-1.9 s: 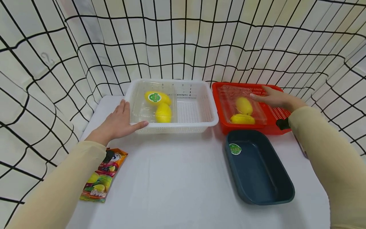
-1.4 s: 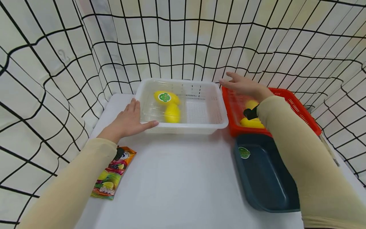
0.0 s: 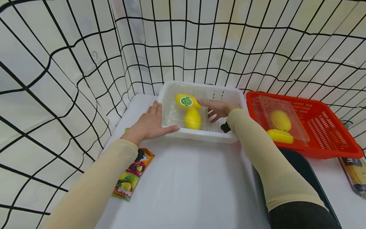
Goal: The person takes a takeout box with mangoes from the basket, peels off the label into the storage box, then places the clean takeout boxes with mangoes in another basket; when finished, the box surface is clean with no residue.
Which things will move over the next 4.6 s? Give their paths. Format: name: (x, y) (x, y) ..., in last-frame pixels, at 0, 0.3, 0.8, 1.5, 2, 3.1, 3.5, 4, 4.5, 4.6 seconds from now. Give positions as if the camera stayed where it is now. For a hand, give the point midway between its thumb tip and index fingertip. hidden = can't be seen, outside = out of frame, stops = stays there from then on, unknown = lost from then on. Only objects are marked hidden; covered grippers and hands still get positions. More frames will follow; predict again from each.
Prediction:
clear takeout box with two mangoes: (188, 108) (186, 107) (186, 103) (191, 100) (209, 98) (215, 175) (215, 189) stops
round green sticker label: (186, 101) (185, 99) (183, 95) (188, 92) (205, 89) (211, 163) (208, 177) (208, 174) stops
right hand: (193, 103) (192, 100) (193, 89) (199, 86) (218, 81) (229, 149) (222, 163) stops

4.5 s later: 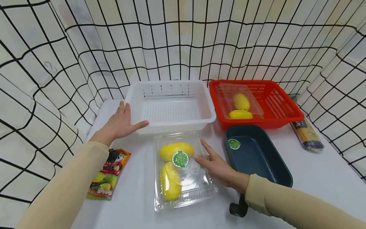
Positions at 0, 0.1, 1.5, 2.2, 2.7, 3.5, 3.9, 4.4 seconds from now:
left hand: (131, 113) (132, 114) (163, 156) (164, 157) stops
right hand: (191, 147) (191, 148) (188, 145) (192, 158) (193, 163) (195, 158) (196, 157) (194, 155)

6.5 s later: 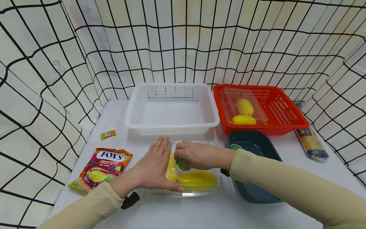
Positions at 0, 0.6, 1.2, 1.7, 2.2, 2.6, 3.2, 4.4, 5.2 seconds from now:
round green sticker label: (182, 163) (184, 165) (185, 167) (194, 167) (211, 161) (225, 153) (249, 149) (242, 163) (243, 163)
right hand: (172, 167) (170, 165) (177, 167) (195, 170) (212, 161) (225, 153) (246, 148) (240, 162) (240, 162)

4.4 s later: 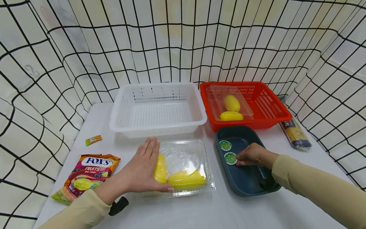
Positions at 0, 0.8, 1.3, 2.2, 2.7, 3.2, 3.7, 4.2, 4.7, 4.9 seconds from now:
right hand: (229, 158) (229, 158) (230, 151) (182, 161) (181, 164) (185, 167) (188, 165) (189, 159) (188, 162) (186, 165)

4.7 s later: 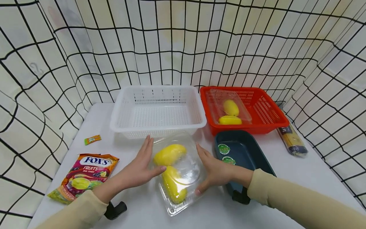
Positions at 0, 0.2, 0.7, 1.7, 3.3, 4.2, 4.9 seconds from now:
clear takeout box with two mangoes: (180, 172) (179, 169) (178, 168) (178, 168) (196, 150) (268, 99) (263, 103)
right hand: (187, 165) (185, 167) (185, 162) (190, 161) (218, 138) (281, 89) (274, 94)

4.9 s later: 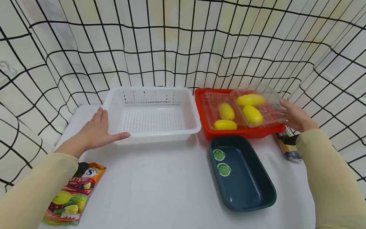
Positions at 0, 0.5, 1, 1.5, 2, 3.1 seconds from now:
right hand: (271, 98) (270, 103) (268, 106) (259, 98) (252, 100) (256, 98)

